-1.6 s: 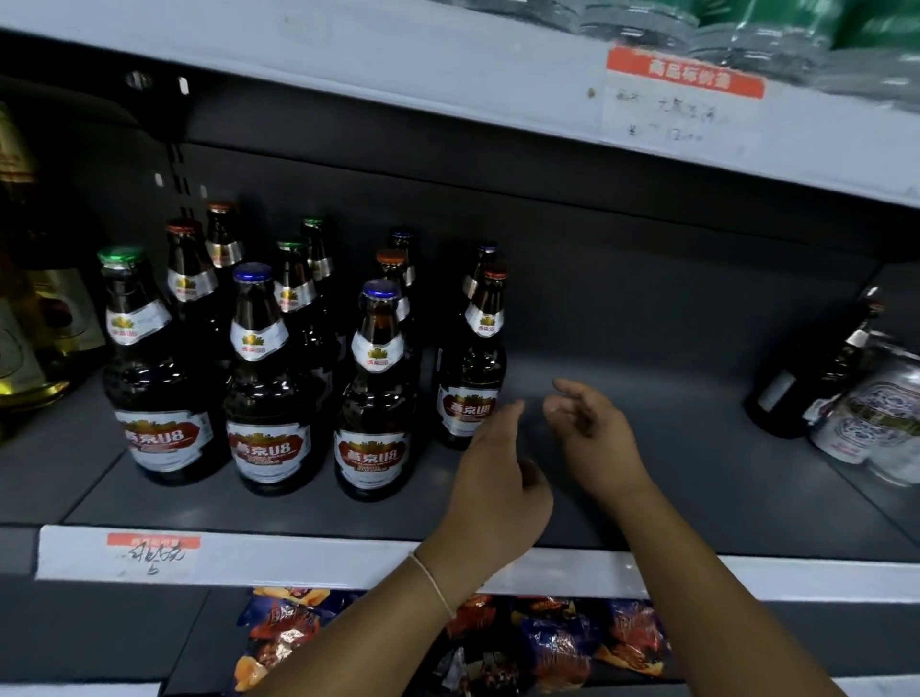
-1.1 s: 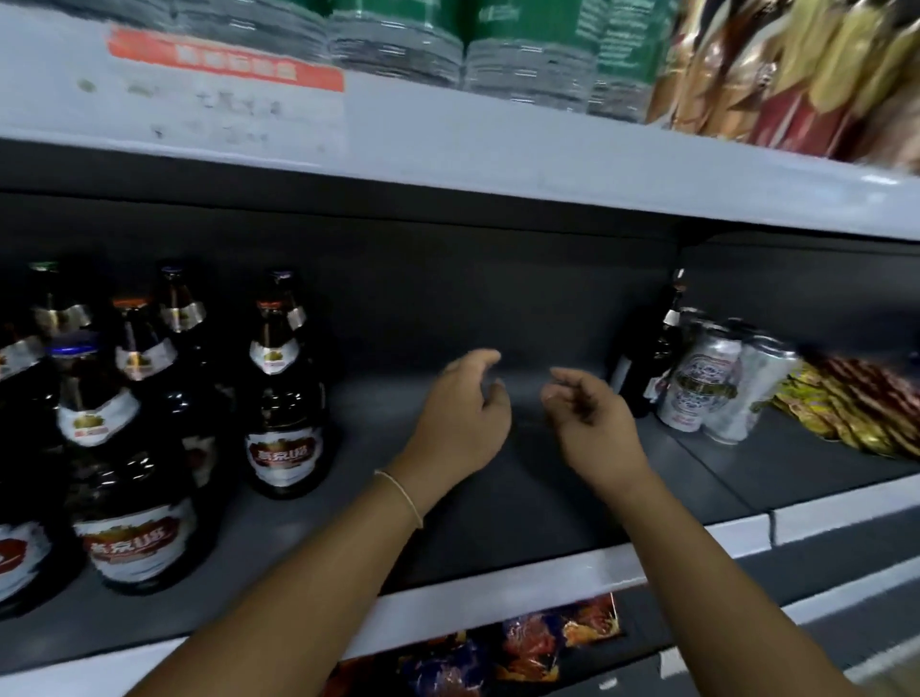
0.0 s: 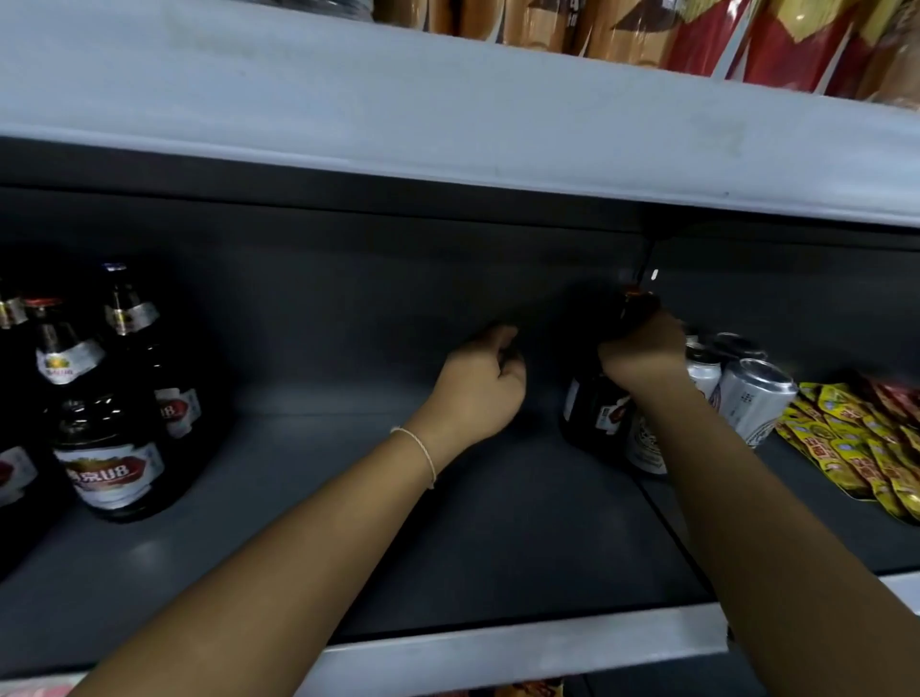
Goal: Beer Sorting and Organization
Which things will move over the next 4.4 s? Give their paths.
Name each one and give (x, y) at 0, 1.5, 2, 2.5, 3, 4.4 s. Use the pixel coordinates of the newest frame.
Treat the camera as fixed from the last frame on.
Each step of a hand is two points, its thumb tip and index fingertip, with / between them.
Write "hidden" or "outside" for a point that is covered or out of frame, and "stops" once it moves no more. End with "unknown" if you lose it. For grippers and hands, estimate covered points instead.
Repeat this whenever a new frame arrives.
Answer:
dark beer bottle with orange cap: (601, 385) (122, 473) (41, 495) (39, 486) (72, 481) (37, 497)
left hand: (513, 355)/(512, 324) (122, 587)/(116, 491) (44, 604)/(41, 505) (25, 606)/(15, 517) (31, 608)/(22, 521) outside
right hand: (604, 325)/(618, 312) (19, 517)/(70, 440) outside (17, 559)/(21, 476) (58, 581)/(72, 512) (99, 535)/(114, 504)

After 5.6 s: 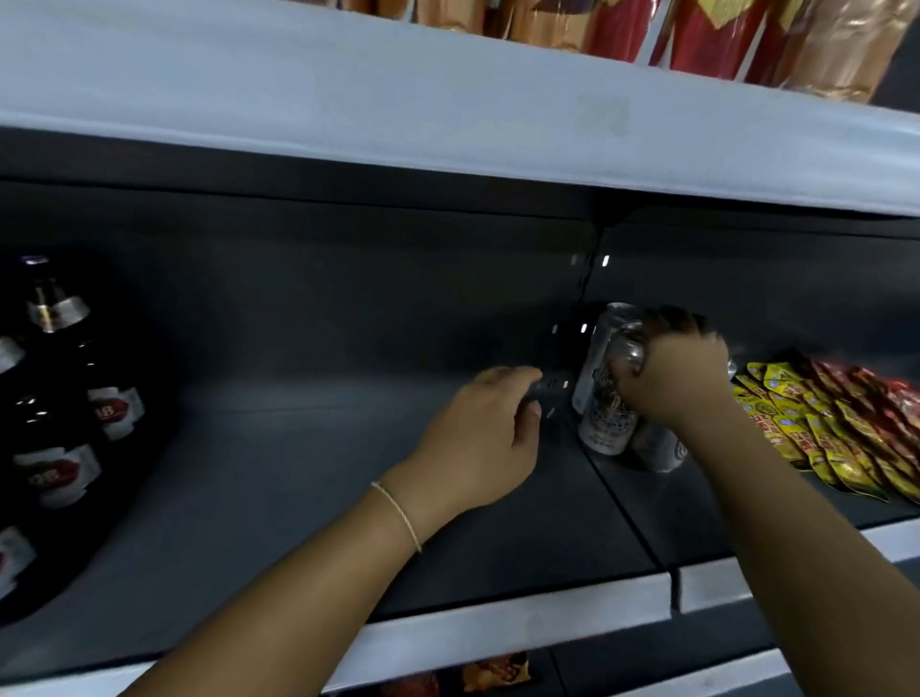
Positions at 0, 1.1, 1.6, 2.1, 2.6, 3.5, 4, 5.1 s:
silver beer can: (615, 400) (480, 388) (216, 404) (195, 392) (180, 384) (210, 379) (220, 377) (242, 372)
left hand: (539, 396)/(544, 358) (495, 439)/(470, 394) (311, 429)/(270, 390) (277, 431)/(243, 394) (263, 425)/(230, 382) (240, 423)/(217, 385) (257, 435)/(213, 409) (217, 435)/(220, 400)
right hand: (621, 353)/(643, 325) (464, 351)/(486, 295) (222, 373)/(246, 295) (212, 368)/(217, 323) (170, 355)/(187, 334) (251, 398)/(236, 388) (251, 423)/(263, 386) (266, 428)/(277, 391)

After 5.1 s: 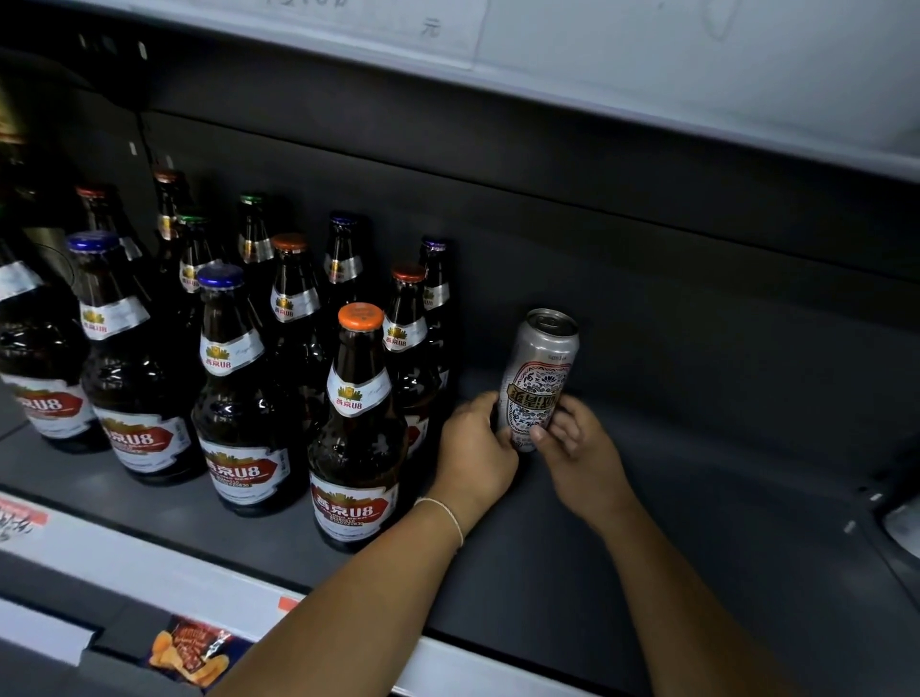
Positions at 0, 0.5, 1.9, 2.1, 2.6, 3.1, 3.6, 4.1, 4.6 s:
silver beer can: outside outside outside outside outside outside (919, 497) (617, 447) (559, 427)
left hand: (502, 433)/(507, 399) (500, 437)/(510, 391) (676, 441)/(692, 405) (840, 469)/(861, 429) outside outside (747, 504)/(763, 452) (527, 470)/(545, 427) (515, 502)/(515, 431)
right hand: (537, 438)/(548, 402) (530, 439)/(537, 394) (757, 426)/(753, 399) outside outside outside (838, 484)/outside (574, 452)/(631, 408) (528, 424)/(565, 393)

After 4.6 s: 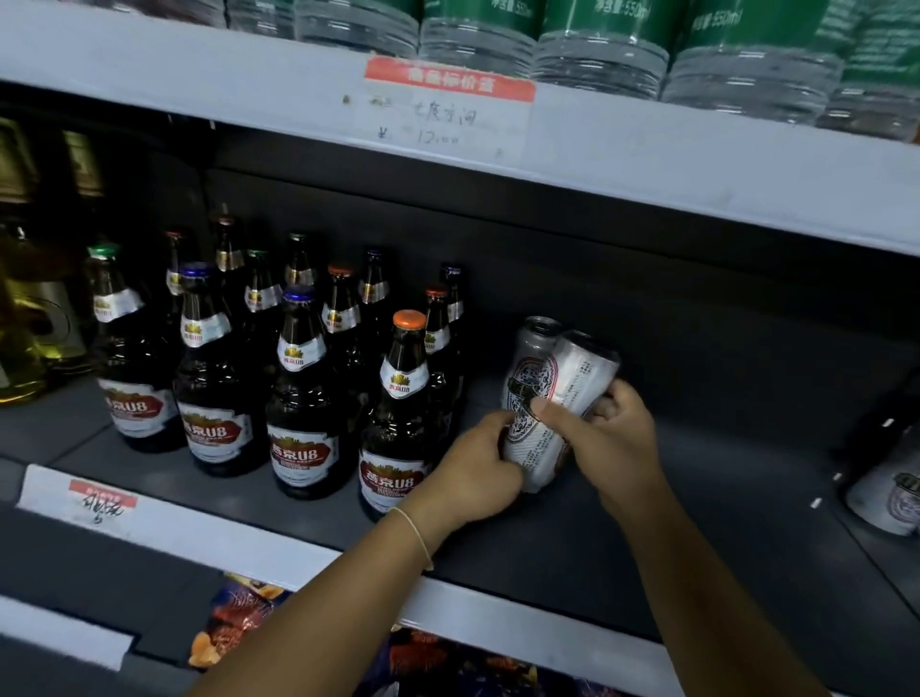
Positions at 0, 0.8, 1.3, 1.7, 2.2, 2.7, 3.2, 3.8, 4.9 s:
silver beer can: (561, 411) (570, 390) (548, 433) (544, 427) (529, 415) (529, 406) (529, 407) (528, 405) (536, 394)
left hand: (528, 475)/(524, 420) (593, 396)/(558, 355) (595, 396)/(552, 355) (556, 383)/(544, 377) (498, 420)/(509, 418) (501, 422)/(507, 403) (487, 432)/(504, 411) (497, 434)/(512, 412) (803, 415)/(803, 395)
right hand: (536, 409)/(564, 385) (602, 399)/(572, 407) (531, 480)/(545, 419) (532, 471)/(539, 422) (517, 470)/(526, 425) (522, 463)/(526, 420) (521, 460)/(526, 418) (525, 464)/(530, 418) (852, 466)/(857, 431)

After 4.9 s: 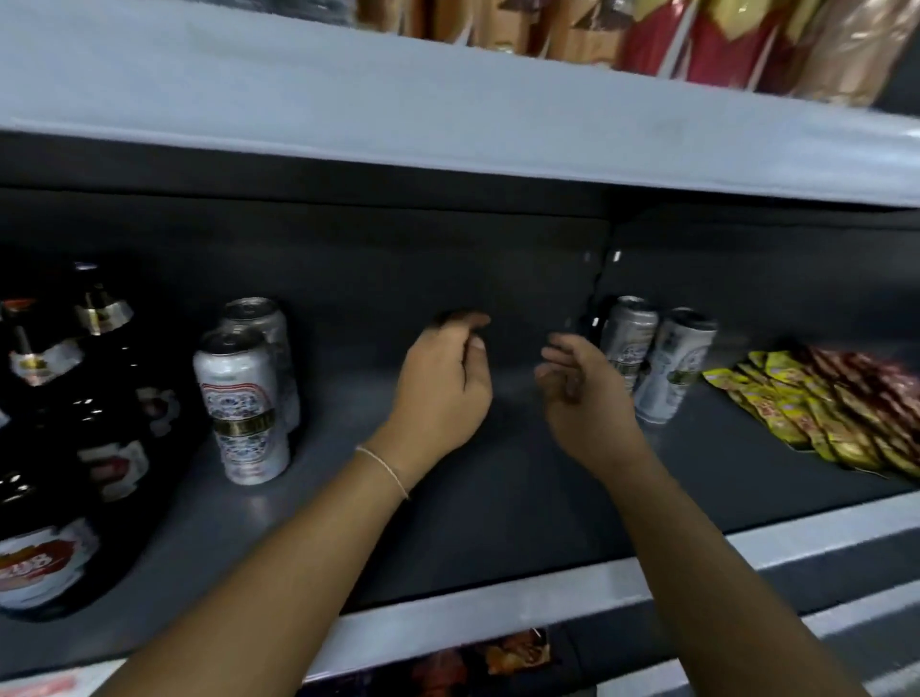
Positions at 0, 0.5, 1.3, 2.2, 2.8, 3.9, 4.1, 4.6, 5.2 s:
silver beer can: (673, 366) (690, 363) (696, 366) (487, 395) (241, 443) (202, 476) (211, 467) (226, 455) (237, 446)
left hand: (478, 339)/(485, 320) (613, 354)/(613, 334) (627, 367)/(625, 357) (427, 351)/(443, 356) (291, 468)/(221, 383) (233, 458)/(200, 396) (223, 474)/(207, 420) (198, 483)/(211, 450) (197, 480)/(214, 446)
right hand: (542, 371)/(546, 339) (672, 365)/(704, 343) (663, 366)/(710, 338) (502, 360)/(502, 355) (314, 421)/(274, 434) (214, 548)/(227, 487) (231, 543)/(224, 488) (230, 549)/(229, 482) (237, 535)/(252, 466)

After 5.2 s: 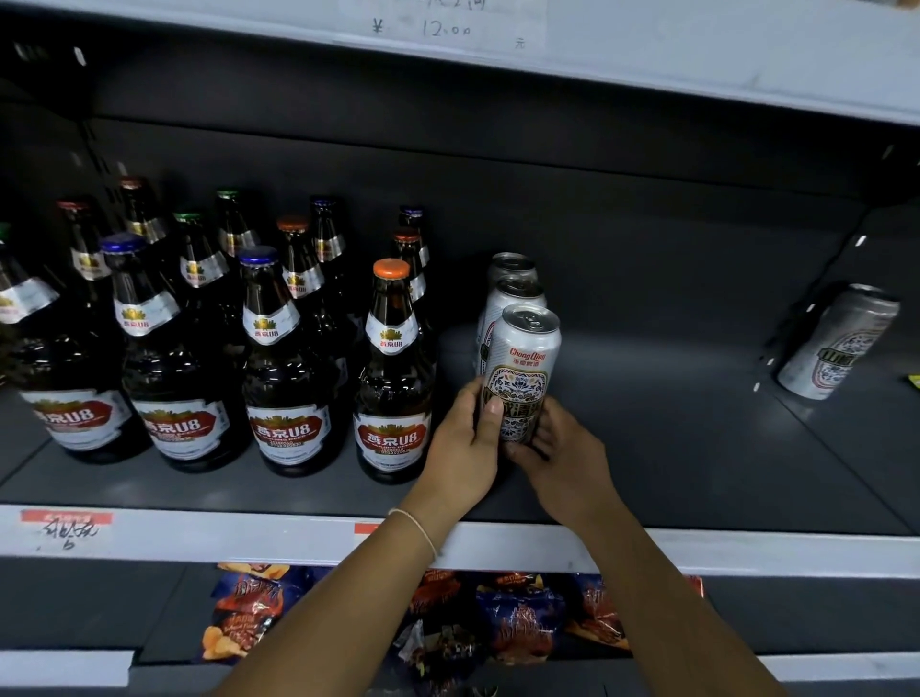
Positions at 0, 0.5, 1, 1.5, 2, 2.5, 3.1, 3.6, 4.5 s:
silver beer can: (838, 342) (838, 342) (838, 342) (838, 342) (838, 342) (834, 342) (830, 369) (709, 382) (552, 416)
left hand: (495, 399)/(491, 375) (490, 400)/(484, 370) (671, 390)/(669, 345) (837, 354)/(828, 321) (850, 350)/(837, 321) (808, 358)/(789, 328) (797, 340)/(778, 312) (812, 356)/(702, 282) (577, 408)/(554, 337)
right hand: (508, 450)/(516, 396) (515, 442)/(523, 399) (658, 404)/(660, 385) (857, 386)/(857, 372) (858, 362)/(879, 347) (807, 357)/(839, 346) (840, 391)/(790, 363) (669, 432)/(668, 365) (521, 491)/(550, 422)

